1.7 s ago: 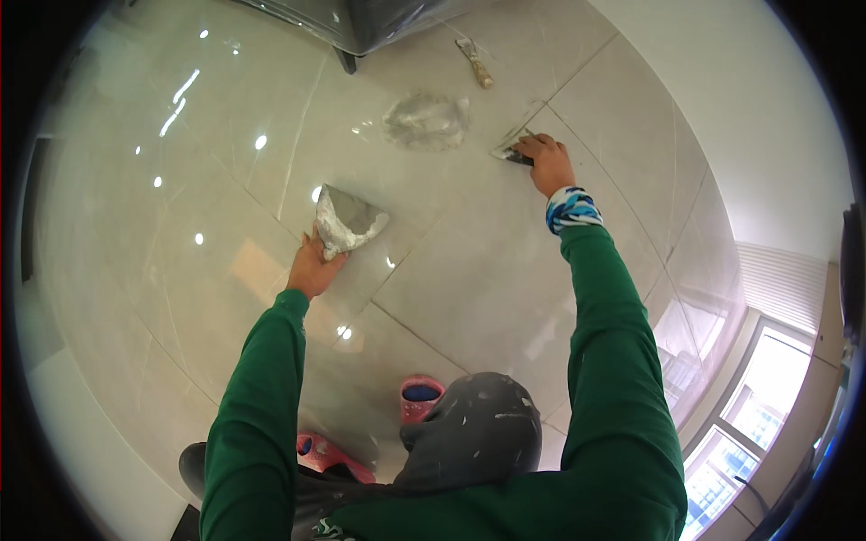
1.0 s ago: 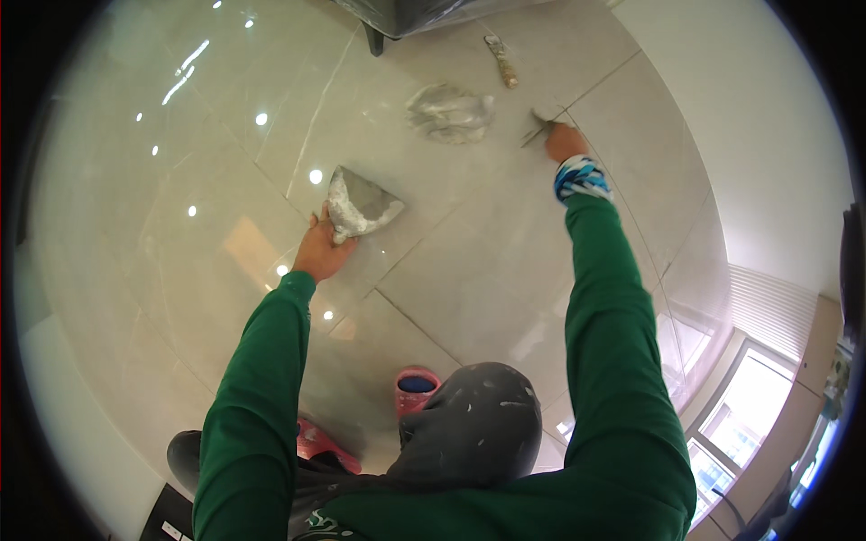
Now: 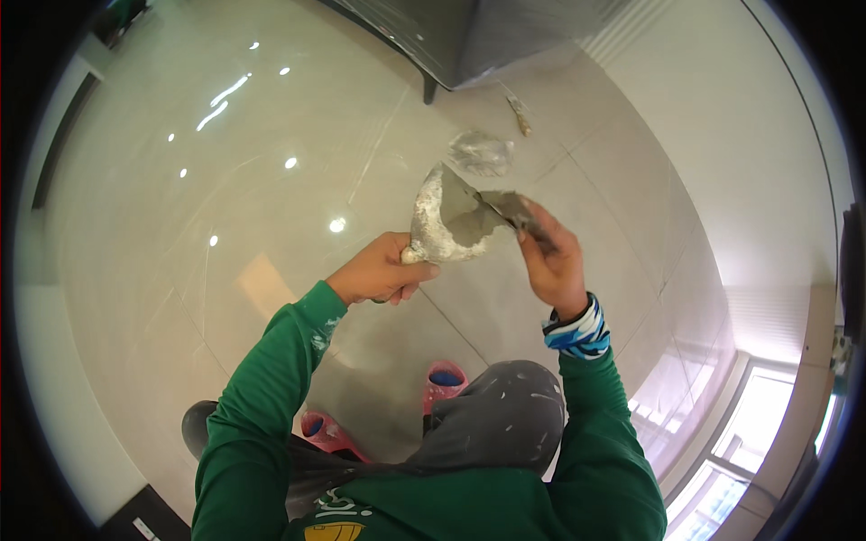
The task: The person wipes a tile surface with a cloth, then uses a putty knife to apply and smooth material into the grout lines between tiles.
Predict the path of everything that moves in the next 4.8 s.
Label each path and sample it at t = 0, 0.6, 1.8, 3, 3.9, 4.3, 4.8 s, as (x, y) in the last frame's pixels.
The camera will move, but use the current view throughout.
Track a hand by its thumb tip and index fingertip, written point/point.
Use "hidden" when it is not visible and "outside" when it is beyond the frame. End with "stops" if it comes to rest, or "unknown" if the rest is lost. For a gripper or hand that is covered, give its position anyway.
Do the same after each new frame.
wide putty knife with grout: (447, 220) (376, 228) (195, 310) (213, 291) stops
flat black-handled scraper: (514, 214) (453, 221) (538, 188) (524, 205) (503, 229) (492, 237) (474, 255)
left hand: (435, 271)/(424, 271) (359, 282)/(355, 276) (214, 348)/(209, 347) (229, 330)/(223, 332) stops
right hand: (525, 236)/(511, 201) (503, 221)/(456, 212) (560, 193)/(541, 184) (543, 210)/(525, 202) (524, 235)/(507, 224) (511, 243)/(494, 232) (494, 256)/(478, 244)

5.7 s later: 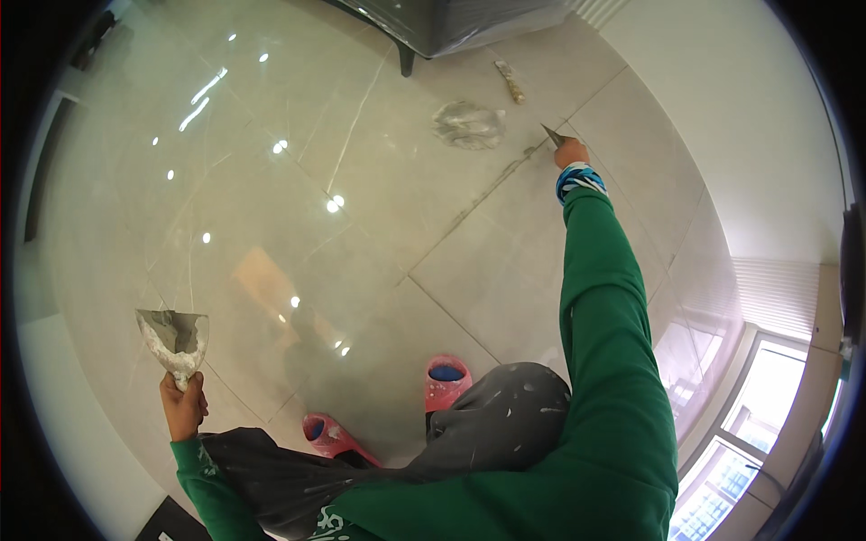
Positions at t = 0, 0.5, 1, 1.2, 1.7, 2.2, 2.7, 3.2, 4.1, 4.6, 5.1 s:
wide putty knife with grout: (175, 342) (182, 333) (183, 331) (188, 329) (222, 300) (173, 326) (176, 324) (185, 342) (197, 323) (179, 325) (179, 325)
flat black-handled scraper: (553, 137) (483, 193) (504, 173) (456, 221) (347, 185) (167, 333) (194, 157) (165, 217) (291, 302) (467, 230) (452, 237)
left hand: (198, 371)/(194, 376) (203, 364)/(200, 367) (205, 365)/(203, 364) (209, 364)/(207, 362) (240, 362)/(240, 346) (212, 395)/(216, 380) (210, 392)/(210, 364) (212, 409)/(211, 388) (203, 389)/(203, 365) (191, 387)/(188, 361) (192, 385)/(188, 359)
right hand: (561, 146)/(560, 142) (490, 203)/(491, 197) (508, 188)/(507, 180) (465, 231)/(466, 227) (361, 220)/(338, 188) (214, 314)/(127, 353) (231, 220)/(186, 164) (194, 233)/(169, 216) (344, 283)/(307, 301) (489, 228)/(474, 224) (478, 245)/(460, 240)

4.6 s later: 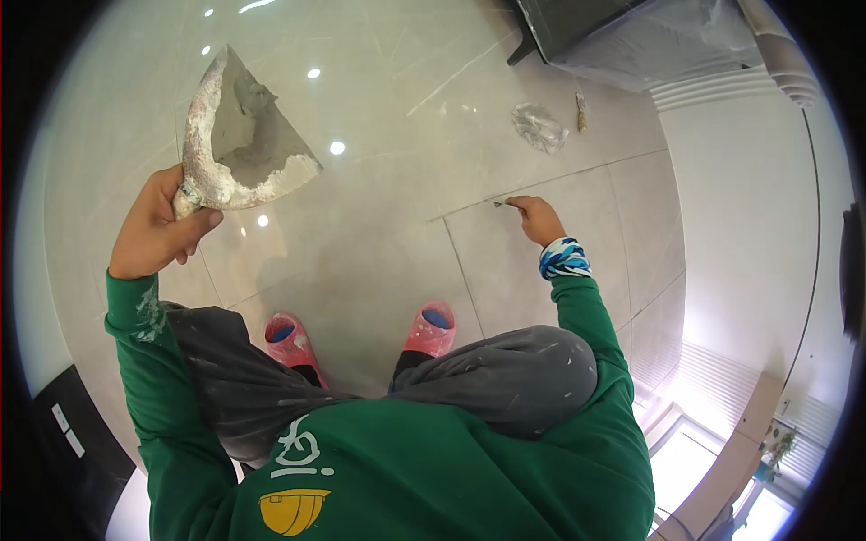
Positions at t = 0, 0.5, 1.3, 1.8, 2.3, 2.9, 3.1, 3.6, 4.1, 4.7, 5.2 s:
wide putty knife with grout: (241, 142) (240, 142) (250, 140) (252, 145) (251, 150) (285, 155) (280, 151) (281, 132) (277, 111) (202, 106) (143, 131)
flat black-handled scraper: (503, 203) (487, 203) (465, 220) (445, 219) (491, 193) (495, 192) (471, 202) (518, 109) outside hidden outside
left hand: (214, 218)/(220, 189) (217, 216)/(222, 186) (220, 217)/(224, 192) (225, 221)/(228, 197) (226, 223)/(227, 201) (255, 226)/(257, 210) (255, 222)/(257, 213) (276, 217)/(278, 199) (295, 193)/(292, 189) (246, 151)/(250, 155) (201, 143)/(206, 154)
right hand: (523, 209)/(511, 201) (507, 219)/(493, 208) (485, 225)/(472, 211) (464, 234)/(453, 218) (499, 214)/(494, 200) (502, 202)/(499, 192) (490, 217)/(482, 203) (527, 136)/(518, 119) outside unknown

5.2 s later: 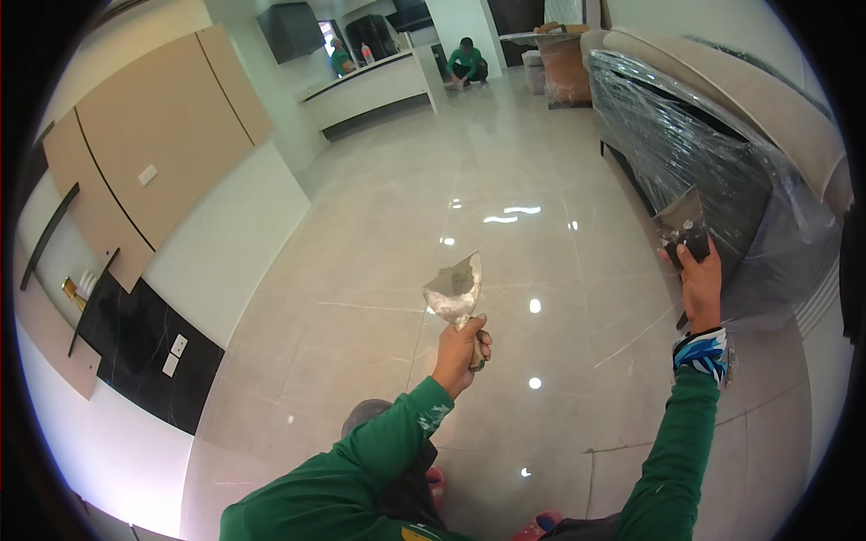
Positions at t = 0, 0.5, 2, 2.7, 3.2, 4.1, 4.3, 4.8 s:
wide putty knife with grout: (456, 291) (464, 293) (485, 294) (495, 308) (497, 313) (495, 304) (462, 292) (486, 302)
flat black-handled scraper: (682, 227) (714, 251) (722, 257) (537, 275) (532, 303) (532, 286) (544, 275) (519, 288)
left hand: (483, 317)/(480, 324) (491, 319)/(486, 325) (504, 329)/(496, 333) (487, 357)/(491, 348) (487, 358)/(490, 352) (468, 347)/(472, 341) (448, 339)/(452, 333) (466, 350)/(471, 346)
right hand: (682, 245)/(681, 226) (711, 269)/(714, 249) (721, 273)/(724, 254) (544, 297)/(542, 266) (556, 321)/(530, 294) (541, 278)/(532, 278) (552, 279)/(543, 270) (526, 314)/(515, 276)

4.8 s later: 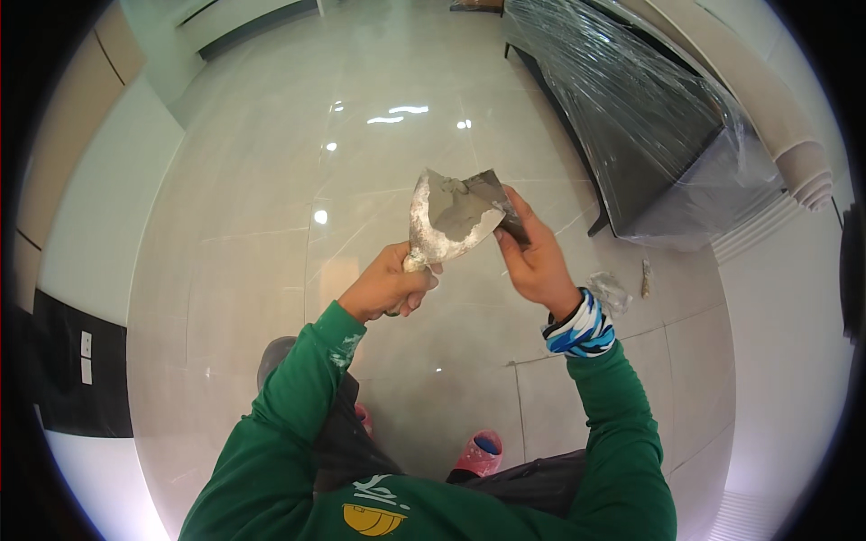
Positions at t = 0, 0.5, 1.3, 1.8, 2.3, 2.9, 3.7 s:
wide putty knife with grout: (449, 219) (433, 216) (459, 235) (373, 179) (435, 215) (405, 225) (428, 232)
flat black-handled scraper: (498, 206) (517, 191) (512, 178) (492, 213) (465, 218) (500, 177) (475, 222)
left hand: (432, 280)/(434, 273) (422, 272)/(419, 264) (436, 288)/(434, 285) (405, 223)/(394, 218) (418, 247)/(418, 223) (394, 269)/(390, 253) (390, 276)/(405, 269)
right hand: (506, 235)/(495, 192) (533, 203)/(523, 179) (531, 182)/(510, 175) (522, 204)/(500, 196) (488, 212)/(462, 209) (522, 192)/(504, 167) (503, 243)/(469, 200)

